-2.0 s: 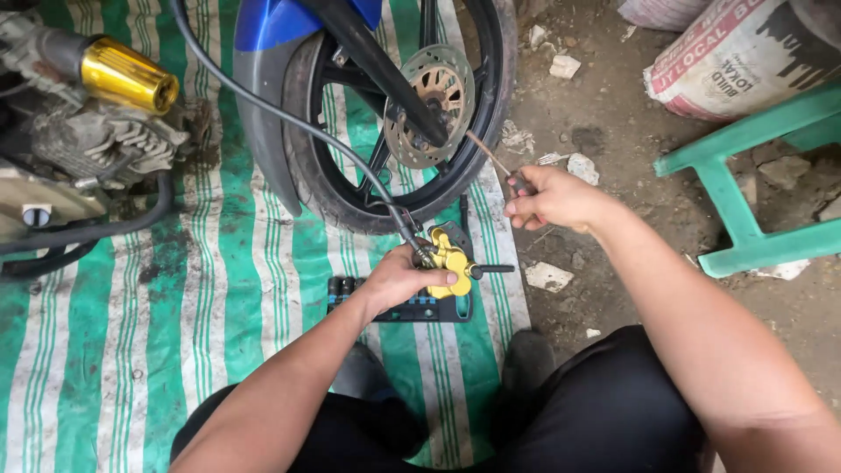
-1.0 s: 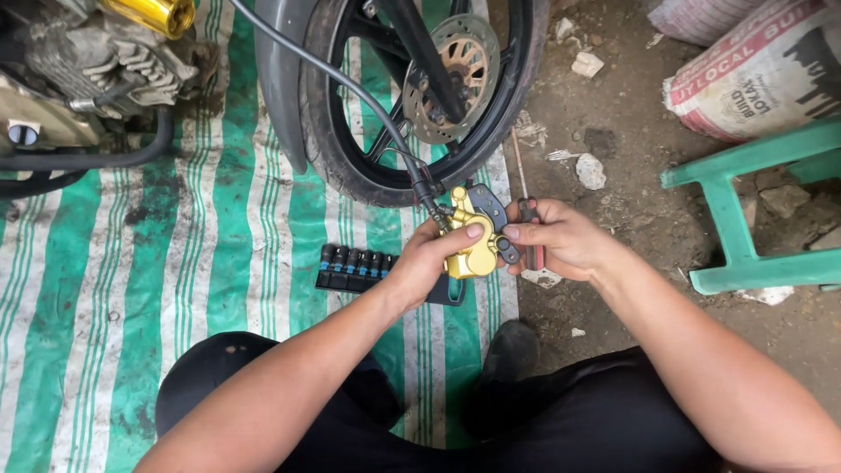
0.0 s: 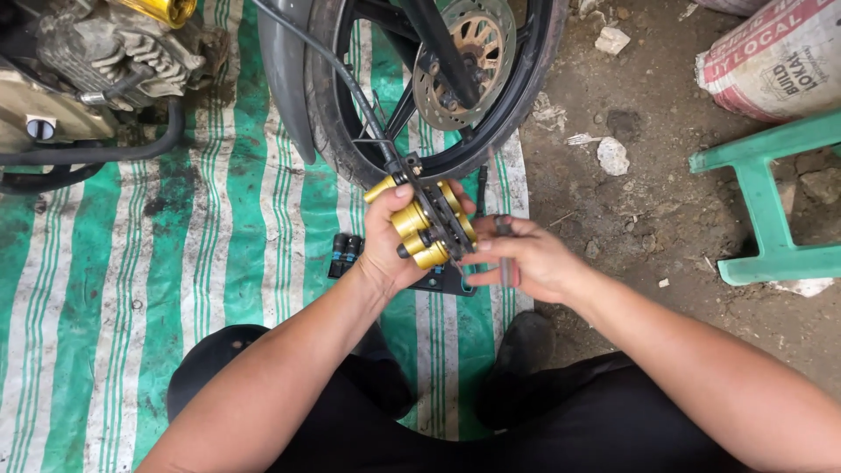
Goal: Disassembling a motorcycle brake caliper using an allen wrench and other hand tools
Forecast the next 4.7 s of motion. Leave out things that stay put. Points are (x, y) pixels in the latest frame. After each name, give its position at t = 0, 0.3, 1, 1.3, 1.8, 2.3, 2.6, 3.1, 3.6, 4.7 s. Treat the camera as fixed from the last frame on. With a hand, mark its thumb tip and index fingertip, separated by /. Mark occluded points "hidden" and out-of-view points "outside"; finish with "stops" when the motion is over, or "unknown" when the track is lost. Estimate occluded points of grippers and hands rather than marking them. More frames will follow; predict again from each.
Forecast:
gold brake caliper: (427, 226) (436, 222) (356, 258) (361, 261) (366, 267) (379, 265) (391, 262) (435, 254) (413, 268) (418, 280)
red-handled screwdriver: (505, 236) (485, 230) (483, 216) (486, 213) (475, 216) (462, 217) stops
black caliper bracket with pins: (435, 214) (444, 213) (356, 255) (357, 263) (341, 275) (352, 277) (365, 273) (452, 254) (437, 271) (452, 277)
left hand: (404, 192)/(457, 185) (415, 190)/(462, 179) (329, 208)/(345, 220) (337, 213)/(360, 231) (321, 218)/(373, 222) (325, 254)/(377, 230) (348, 259)/(392, 226) (406, 185)/(437, 220) (347, 219)/(422, 237) (371, 221)/(439, 242)
right hand: (483, 247)/(469, 232) (471, 264)/(466, 258) (486, 233)/(481, 234) (479, 224)/(486, 222) (464, 232)/(460, 236) (458, 230)/(457, 237) (458, 226)/(458, 233) (483, 157)/(487, 157) (444, 355)/(423, 200) (461, 351)/(440, 224)

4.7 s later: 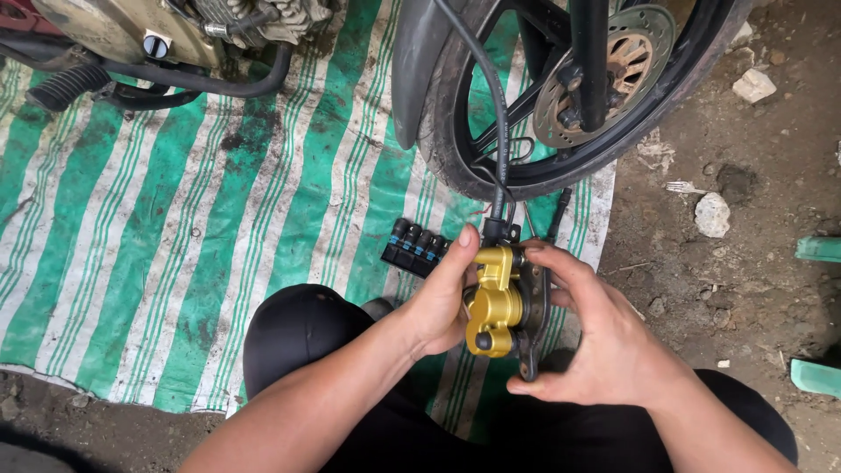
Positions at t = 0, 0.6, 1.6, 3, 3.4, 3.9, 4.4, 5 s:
gold brake caliper: (495, 305) (492, 310) (495, 318) (486, 309) (487, 314) (485, 309) (489, 308) (477, 304)
black caliper bracket with pins: (534, 313) (530, 318) (535, 326) (524, 316) (528, 322) (522, 319) (524, 318) (507, 314)
left hand: (463, 232)/(521, 267) (462, 245)/(516, 270) (470, 252)/(517, 275) (472, 250)/(499, 269) (476, 253)/(498, 277) (472, 248)/(496, 272) (473, 245)/(501, 268) (452, 244)/(493, 270)
right hand: (524, 391)/(536, 254) (522, 396)/(530, 257) (524, 405)/(544, 270) (514, 386)/(528, 258) (515, 397)/(537, 267) (503, 397)/(538, 261) (513, 388)/(530, 259) (520, 405)/(550, 239)

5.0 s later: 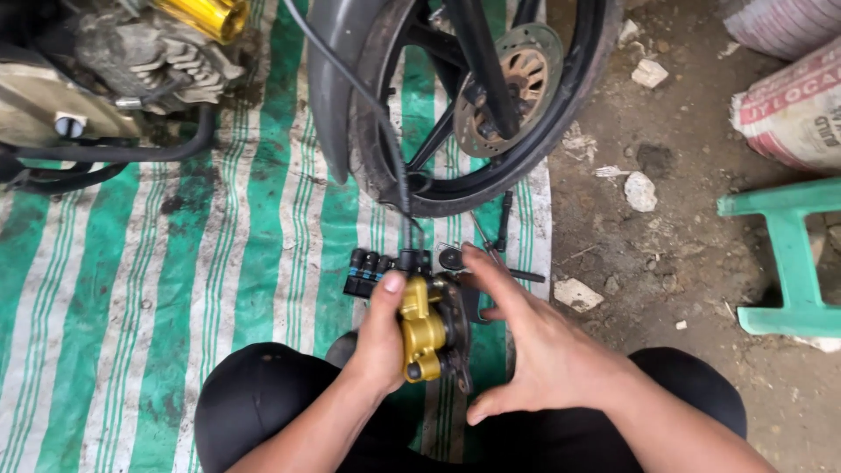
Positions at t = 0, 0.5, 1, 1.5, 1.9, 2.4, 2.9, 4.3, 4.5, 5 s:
gold brake caliper: (426, 331) (416, 320) (407, 319) (414, 321) (415, 316) (413, 317) (428, 317) (429, 312) (433, 317) (435, 322)
black caliper bracket with pins: (456, 335) (445, 322) (423, 322) (433, 323) (441, 319) (439, 320) (454, 319) (456, 315) (462, 320) (467, 329)
left hand: (389, 278)/(437, 294) (371, 267)/(436, 279) (354, 259)/(430, 270) (362, 265)/(436, 275) (370, 255)/(432, 269) (372, 252)/(429, 268) (385, 265)/(447, 268) (386, 261)/(450, 279) (392, 263)/(440, 281) (400, 266)/(439, 278)
right hand: (473, 425)/(473, 258) (542, 293)/(528, 214) (535, 314)/(514, 232) (533, 308)/(505, 291) (525, 281)/(504, 233) (496, 301)/(496, 245) (689, 207)/(707, 182) (481, 390)/(479, 256) (471, 407)/(466, 273) (464, 411)/(459, 268)

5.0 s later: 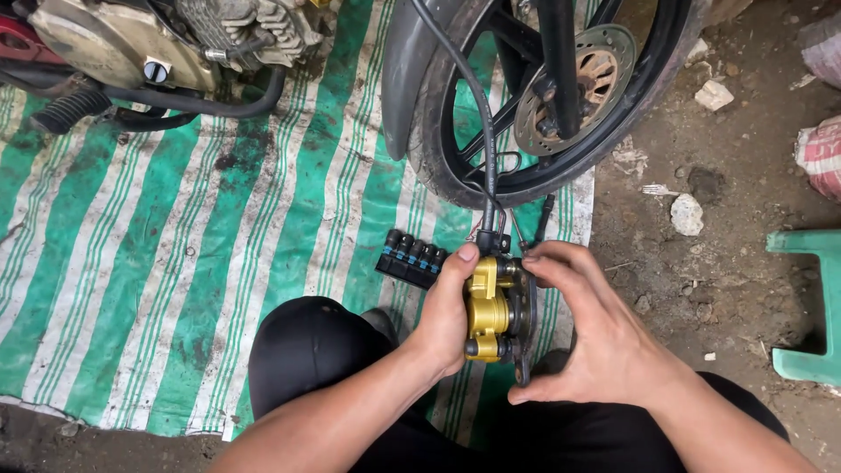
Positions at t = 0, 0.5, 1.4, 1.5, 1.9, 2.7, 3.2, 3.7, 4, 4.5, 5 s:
gold brake caliper: (490, 311) (489, 315) (493, 320) (492, 317) (475, 306) (475, 303) (478, 308) (481, 308) (478, 309) (445, 289) (324, 269)
black caliper bracket with pins: (526, 322) (525, 327) (530, 331) (536, 329) (603, 305) (608, 292) (598, 294) (636, 270) (632, 263) (587, 249) (476, 261)
left hand: (461, 251)/(494, 269) (458, 252)/(509, 278) (463, 262)/(491, 278) (462, 260)/(488, 275) (430, 228)/(501, 260) (427, 226)/(505, 253) (441, 242)/(505, 266) (450, 245)/(499, 265) (443, 245)/(497, 268) (431, 234)/(452, 252) (333, 238)/(342, 241)
right hand: (510, 402)/(527, 260) (507, 409)/(532, 263) (520, 395)/(532, 276) (521, 392)/(536, 274) (574, 393)/(616, 245) (576, 374)/(624, 236) (552, 363)/(620, 251) (736, 306)/(577, 284) (733, 291)/(574, 279) (582, 306)/(582, 207) (462, 305)/(481, 234)

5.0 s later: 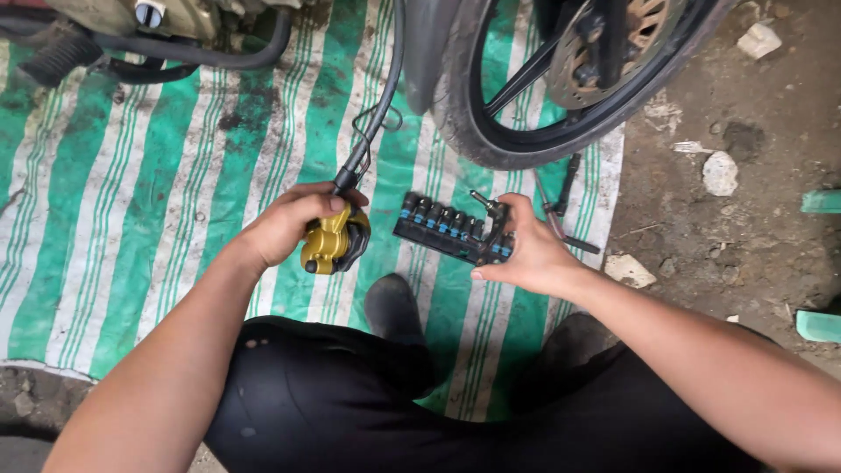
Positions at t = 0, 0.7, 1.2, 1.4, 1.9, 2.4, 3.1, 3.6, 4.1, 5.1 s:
gold brake caliper: (335, 238) (337, 222) (416, 248) (477, 261) (491, 259) (480, 271) (473, 263) (469, 262) (471, 262) (477, 256)
black caliper bracket with pins: (497, 230) (414, 230) (549, 210) (621, 191) (656, 183) (548, 207) (521, 207) (535, 198) (578, 198) (576, 198)
left hand: (344, 205)/(354, 207) (354, 193)/(359, 207) (415, 192)/(440, 200) (467, 197)/(482, 218) (470, 214)/(491, 217) (441, 207)/(489, 221) (437, 210)/(481, 226) (436, 206)/(479, 221) (436, 208)/(478, 222) (444, 198)/(486, 210)
right hand: (480, 277)/(502, 200) (411, 267)/(424, 211) (532, 264)/(549, 184) (575, 241)/(620, 164) (617, 229)/(656, 158) (526, 243)/(548, 189) (510, 247)/(517, 190) (516, 235)/(536, 179) (554, 233)/(587, 185) (574, 235)/(604, 194)

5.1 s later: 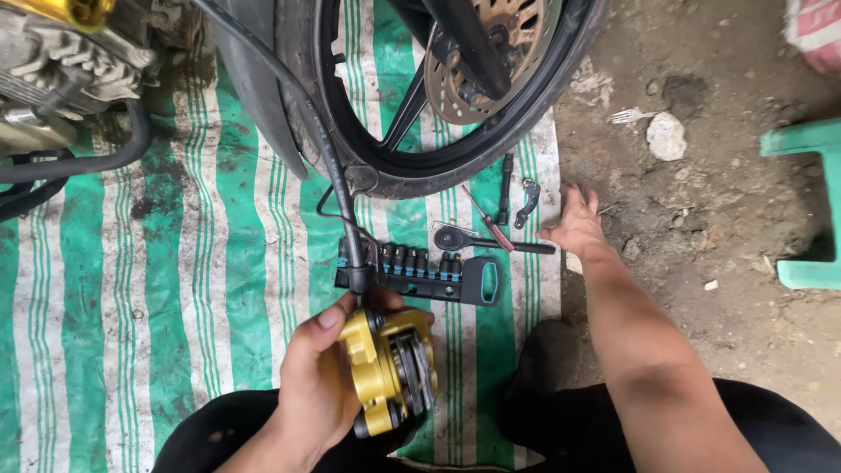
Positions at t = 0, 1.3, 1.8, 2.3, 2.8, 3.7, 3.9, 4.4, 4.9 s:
gold brake caliper: (388, 368) (386, 418) (402, 382) (404, 394) (401, 398) (387, 362) (391, 363) (373, 390) (371, 386)
left hand: (332, 315)/(394, 302) (326, 321)/(402, 363) (328, 303)/(394, 314) (338, 302)/(405, 327) (329, 302)/(410, 334) (410, 363)/(397, 301) (404, 345)/(401, 302) (352, 384)/(401, 331) (360, 394)/(394, 333)
right hand: (540, 238)/(562, 187) (491, 410)/(477, 361) (444, 453)/(428, 330) (442, 462)/(414, 362) (441, 471)/(415, 361) (539, 234)/(533, 222) (502, 231)/(497, 227) (456, 230)/(462, 224) (451, 233)/(454, 228)

